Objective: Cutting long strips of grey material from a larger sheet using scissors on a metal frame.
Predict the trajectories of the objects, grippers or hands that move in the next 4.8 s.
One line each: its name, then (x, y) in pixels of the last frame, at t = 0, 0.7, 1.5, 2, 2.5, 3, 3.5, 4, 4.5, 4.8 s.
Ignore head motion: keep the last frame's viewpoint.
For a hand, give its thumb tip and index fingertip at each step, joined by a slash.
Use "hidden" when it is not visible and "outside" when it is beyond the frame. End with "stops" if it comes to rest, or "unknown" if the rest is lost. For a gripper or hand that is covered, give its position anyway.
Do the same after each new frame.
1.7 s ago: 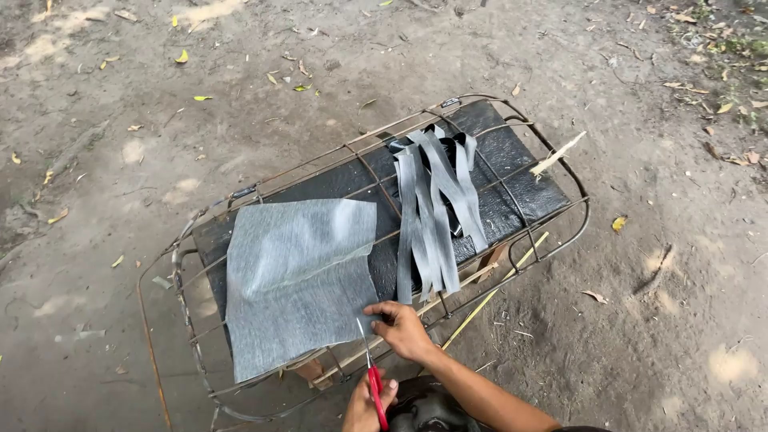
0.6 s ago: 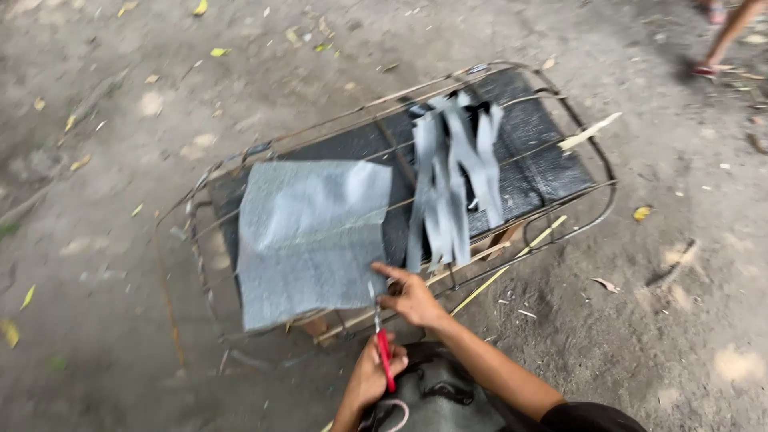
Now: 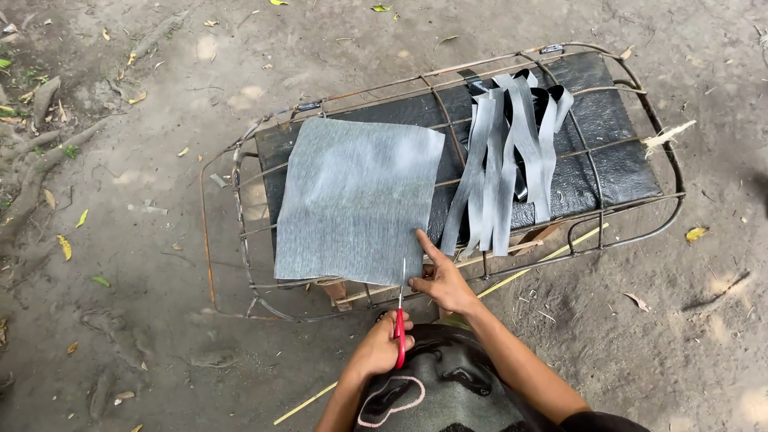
red-handled scissors: (400, 316) (405, 307) (428, 262) (423, 248) (413, 237) (425, 219) (432, 205) (434, 197) (440, 178) (443, 167)
long grey strip: hidden hidden hidden hidden hidden (452, 210) (450, 209) (458, 208) (456, 202) (458, 193)
left hand: (412, 340)/(409, 319) (417, 327)/(413, 320) (444, 280)/(440, 275) (432, 267)/(435, 265) (424, 256)/(422, 253) (432, 238)/(434, 238) (442, 229)/(440, 224) (439, 215)/(443, 216) (450, 198)/(447, 201) (447, 194)/(447, 195)
right hand: (410, 283)/(418, 229) (418, 264)/(424, 219) (439, 234)/(441, 185) (428, 223)/(429, 188) (422, 231)/(430, 179) (436, 202)/(450, 151) (447, 176)/(451, 138) (449, 190)/(454, 137) (455, 188)/(456, 132) (459, 185)/(460, 126)

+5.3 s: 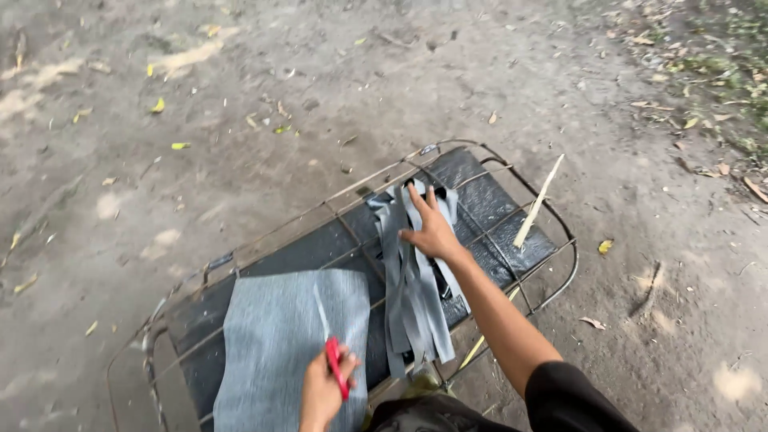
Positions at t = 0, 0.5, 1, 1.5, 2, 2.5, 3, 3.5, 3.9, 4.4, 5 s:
red-handled scissors: (330, 343) (326, 384) (323, 420) outside outside outside (373, 427) (353, 406) (357, 390) (373, 373) (374, 361)
large grey sheet: (292, 352) (287, 353) (273, 365) (277, 345) (283, 348) (285, 348) (287, 348) (276, 358) (290, 348) (311, 338) (310, 342)
long grey strip: hidden hidden hidden hidden hidden hidden hidden hidden (364, 347) (382, 339) (390, 332)
right hand: (400, 236)/(408, 186) (348, 397)/(362, 369) (337, 369)/(349, 348) (356, 389)/(338, 365) (369, 409)/(347, 369) (374, 405)/(349, 354) (363, 383)/(351, 329) (353, 395)/(341, 332) (361, 357)/(354, 306) (374, 330)/(370, 291) (378, 312)/(377, 269)

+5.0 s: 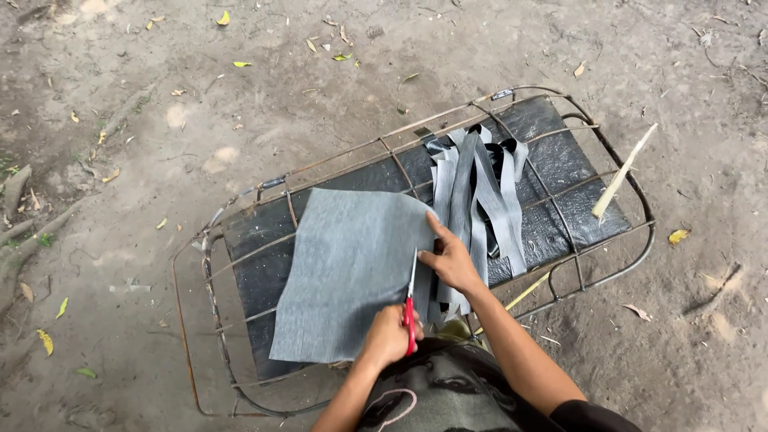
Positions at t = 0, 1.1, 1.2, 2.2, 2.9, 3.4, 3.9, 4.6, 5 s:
red-handled scissors: (409, 302) (417, 272) (418, 269) (415, 352) (373, 412) (374, 418) (384, 401) (408, 332) (401, 315)
large grey sheet: (350, 274) (342, 284) (340, 284) (348, 277) (346, 283) (341, 290) (345, 284) (356, 267) (350, 265)
long grey strip: (428, 278) (433, 268) (433, 267) (465, 225) stops
left hand: (415, 325)/(421, 321) (430, 297)/(429, 292) (430, 296)/(428, 288) (433, 370)/(426, 358) outside/(387, 416) outside (394, 420)/(393, 424) (425, 349)/(421, 359) (415, 334)/(416, 337)
right hand: (420, 257)/(425, 215) (429, 257)/(430, 208) (431, 258)/(431, 209) (470, 184)/(471, 153) (389, 372)/(387, 331) (382, 384)/(379, 338) (391, 373)/(393, 313) (412, 315)/(406, 259) (403, 290)/(408, 235)

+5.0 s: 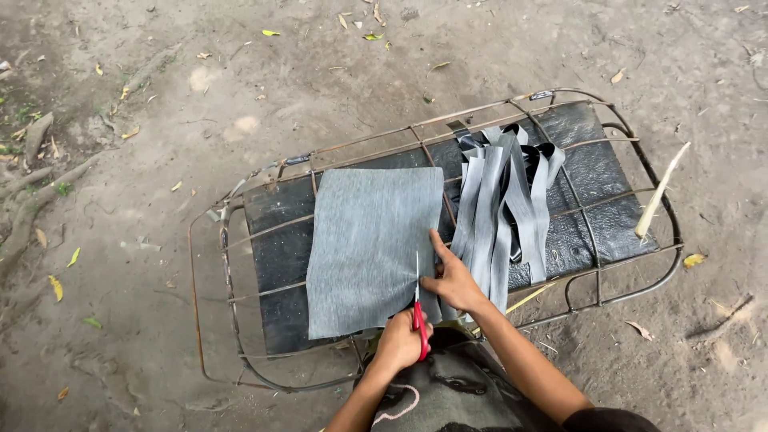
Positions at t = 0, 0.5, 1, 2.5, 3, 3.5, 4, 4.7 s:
red-handled scissors: (418, 306) (412, 312) (415, 298) (417, 275) (415, 260) (421, 252) (355, 389) (386, 368)
large grey sheet: (372, 250) (374, 253) (368, 260) (351, 267) (350, 264) (344, 260) (347, 259) (332, 271)
long grey strip: (432, 274) (433, 281) (432, 275) (433, 269) (434, 268) (461, 233) (467, 227) (467, 227)
left hand: (430, 326)/(430, 330) (422, 332)/(424, 333) (421, 321)/(423, 323) (427, 297)/(424, 305) (422, 286)/(424, 284) (433, 283)/(430, 272) (354, 418)/(356, 414) (398, 387)/(395, 368)
right hand: (423, 282)/(433, 227) (426, 259)/(434, 226) (426, 271)/(434, 223) (427, 269)/(427, 219) (431, 271)/(425, 220) (461, 200)/(461, 144) (397, 314)/(407, 284) (387, 329)/(397, 268)

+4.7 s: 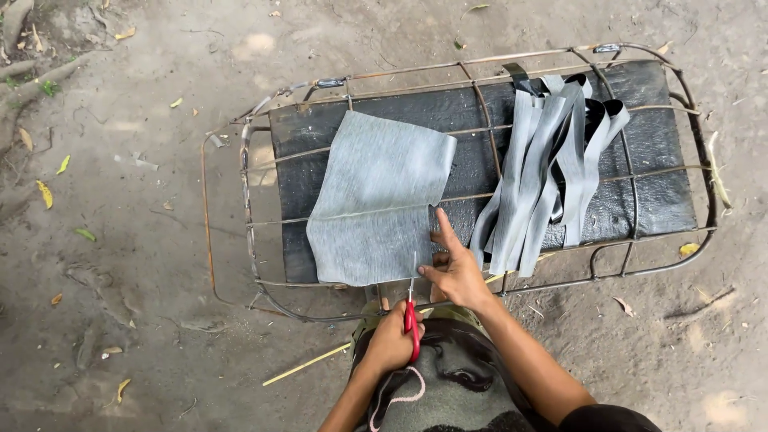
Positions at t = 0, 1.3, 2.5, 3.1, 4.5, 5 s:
red-handled scissors: (410, 307) (409, 303) (431, 275) (438, 262) (442, 237) (441, 227)
large grey sheet: (379, 202) (383, 206) (402, 207) (406, 207) (390, 215) (391, 222)
long grey strip: hidden hidden hidden (452, 240) (455, 228) (456, 225)
left hand: (422, 326)/(418, 309) (416, 319)/(415, 321) (442, 298)/(438, 304) (445, 286)/(446, 286) (454, 263)/(450, 259) (452, 252)/(450, 248)
right hand: (421, 269)/(442, 209) (423, 276)/(431, 217) (444, 254)/(455, 206) (453, 226)/(466, 183) (458, 206)/(464, 167) (458, 215)/(466, 164)

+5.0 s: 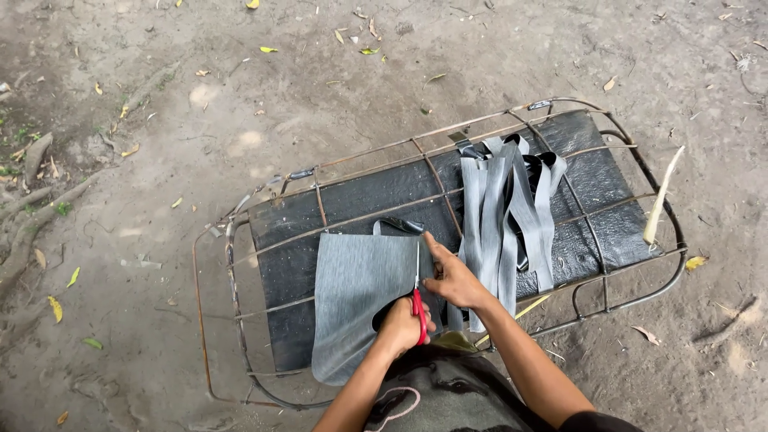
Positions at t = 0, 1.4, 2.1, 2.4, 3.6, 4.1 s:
red-handled scissors: (416, 293) (306, 294) (343, 331) (366, 353) (392, 381) (390, 379)
large grey sheet: (362, 299) (359, 303) (367, 263) (354, 267) (345, 269) (345, 269)
long grey strip: (431, 288) (478, 241) stops
left hand: (430, 316)/(430, 312) (325, 307)/(303, 304) (366, 341)/(354, 348) (386, 364)/(379, 359) (403, 402)/(405, 396) (395, 398)/(400, 403)
right hand: (428, 280)/(427, 231) (403, 263)/(404, 228) (418, 280)/(429, 250) (410, 289)/(408, 253) (393, 348)/(383, 300) (392, 346)/(386, 291)

